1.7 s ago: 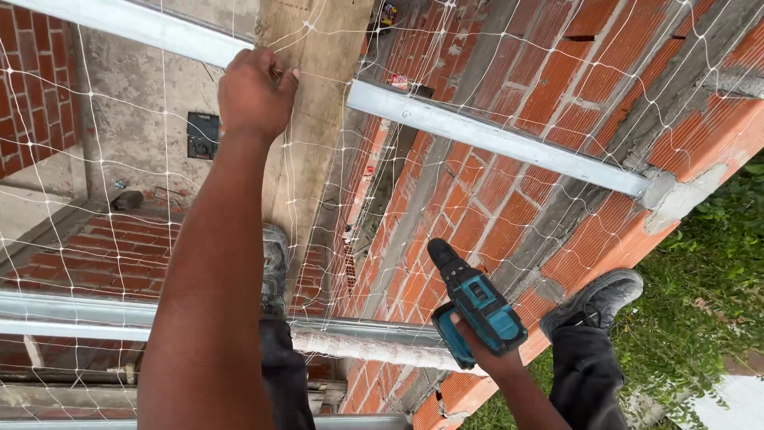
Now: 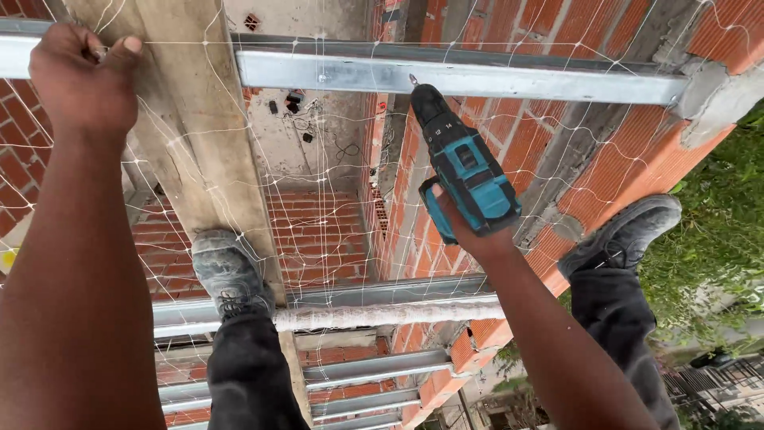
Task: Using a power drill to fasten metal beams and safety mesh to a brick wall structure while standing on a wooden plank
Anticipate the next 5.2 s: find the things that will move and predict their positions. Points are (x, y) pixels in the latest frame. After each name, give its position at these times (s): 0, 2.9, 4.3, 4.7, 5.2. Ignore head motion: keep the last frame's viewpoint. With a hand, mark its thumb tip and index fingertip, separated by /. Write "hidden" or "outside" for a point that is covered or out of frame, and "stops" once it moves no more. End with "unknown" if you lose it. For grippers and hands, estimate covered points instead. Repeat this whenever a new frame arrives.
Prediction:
teal and black cordless drill: (463, 170) (475, 140) stops
left hand: (136, 42)/(100, 59) (113, 63)/(121, 34) (492, 58)/(512, 58) (416, 50)/(414, 51) (215, 53)/(176, 48)
right hand: (435, 197)/(450, 163) (475, 163)/(506, 82) (477, 160)/(476, 141) (473, 155)/(475, 140) (481, 158)/(475, 145)

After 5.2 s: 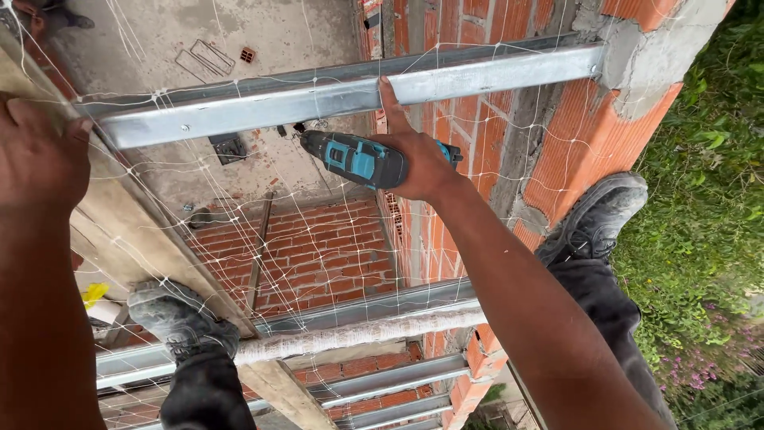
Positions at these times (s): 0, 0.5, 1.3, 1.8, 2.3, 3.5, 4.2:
teal and black cordless drill: (358, 160) (355, 159) (330, 270) (296, 276) (255, 323) (230, 336) hidden
left hand: (88, 119)/(35, 126) outside outside outside outside outside outside
right hand: (372, 176)/(363, 163) (362, 173)/(365, 170) (321, 260)/(317, 230) (306, 298)/(306, 243) (262, 346)/(261, 318) (234, 361)/(251, 345) (247, 346)/(241, 333)

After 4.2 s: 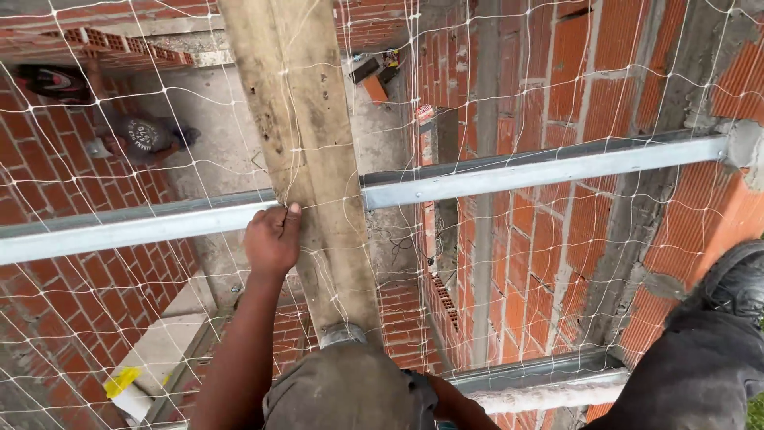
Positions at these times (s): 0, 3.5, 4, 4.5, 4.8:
teal and black cordless drill: hidden hidden hidden (536, 299) (505, 285)

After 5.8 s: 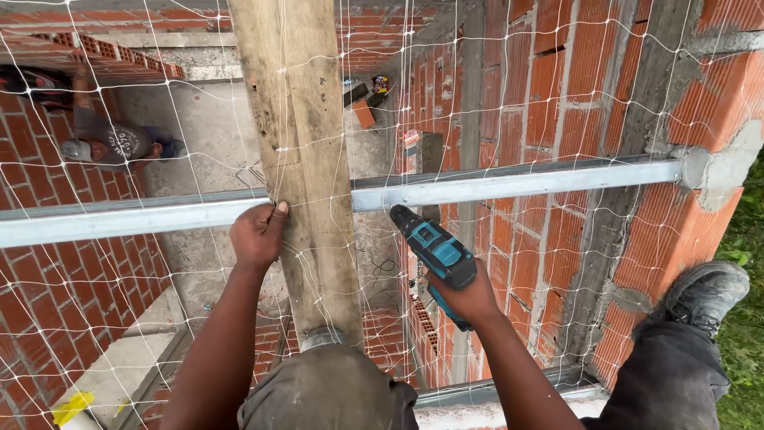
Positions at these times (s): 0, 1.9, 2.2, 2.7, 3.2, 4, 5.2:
teal and black cordless drill: (437, 251) outside outside outside outside outside hidden
left hand: (284, 203)/(272, 226) outside outside outside outside outside outside
right hand: (428, 271)/(433, 257) outside outside outside outside outside unknown

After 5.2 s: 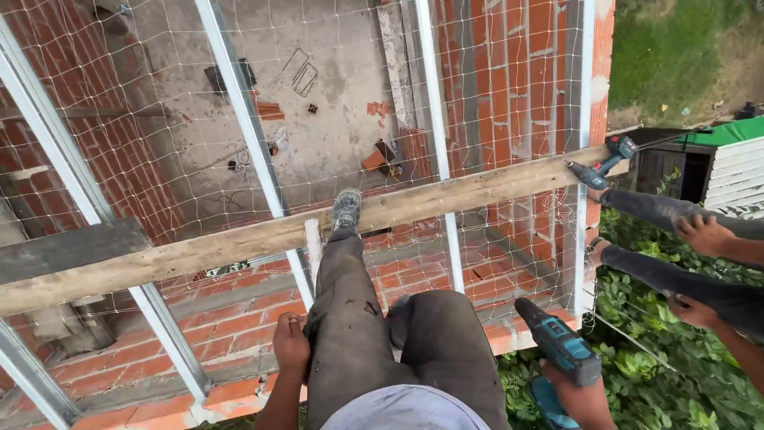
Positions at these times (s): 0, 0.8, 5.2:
teal and black cordless drill: (559, 346) (567, 312) outside
left hand: (295, 318)/(301, 321) (319, 312)/(324, 315) outside
right hand: (542, 363)/(548, 345) (559, 333)/(568, 327) outside

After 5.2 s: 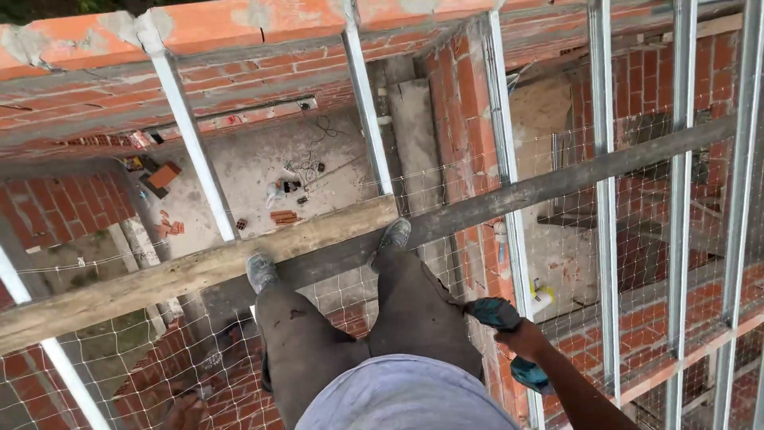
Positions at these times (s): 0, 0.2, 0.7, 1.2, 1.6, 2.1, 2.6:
teal and black cordless drill: (499, 320) (522, 290) (494, 233) (425, 243) (407, 240) stops
left hand: (199, 397)/(203, 393) (242, 377)/(248, 389) (338, 323)/(334, 318) (424, 243)/(420, 255) (410, 240)/(399, 246) stops
right hand: (496, 337)/(506, 340) (528, 311)/(529, 307) (512, 251)/(507, 244) (438, 236)/(420, 234) (415, 232)/(407, 232) (411, 233)/(401, 230) (389, 186)/(401, 186)

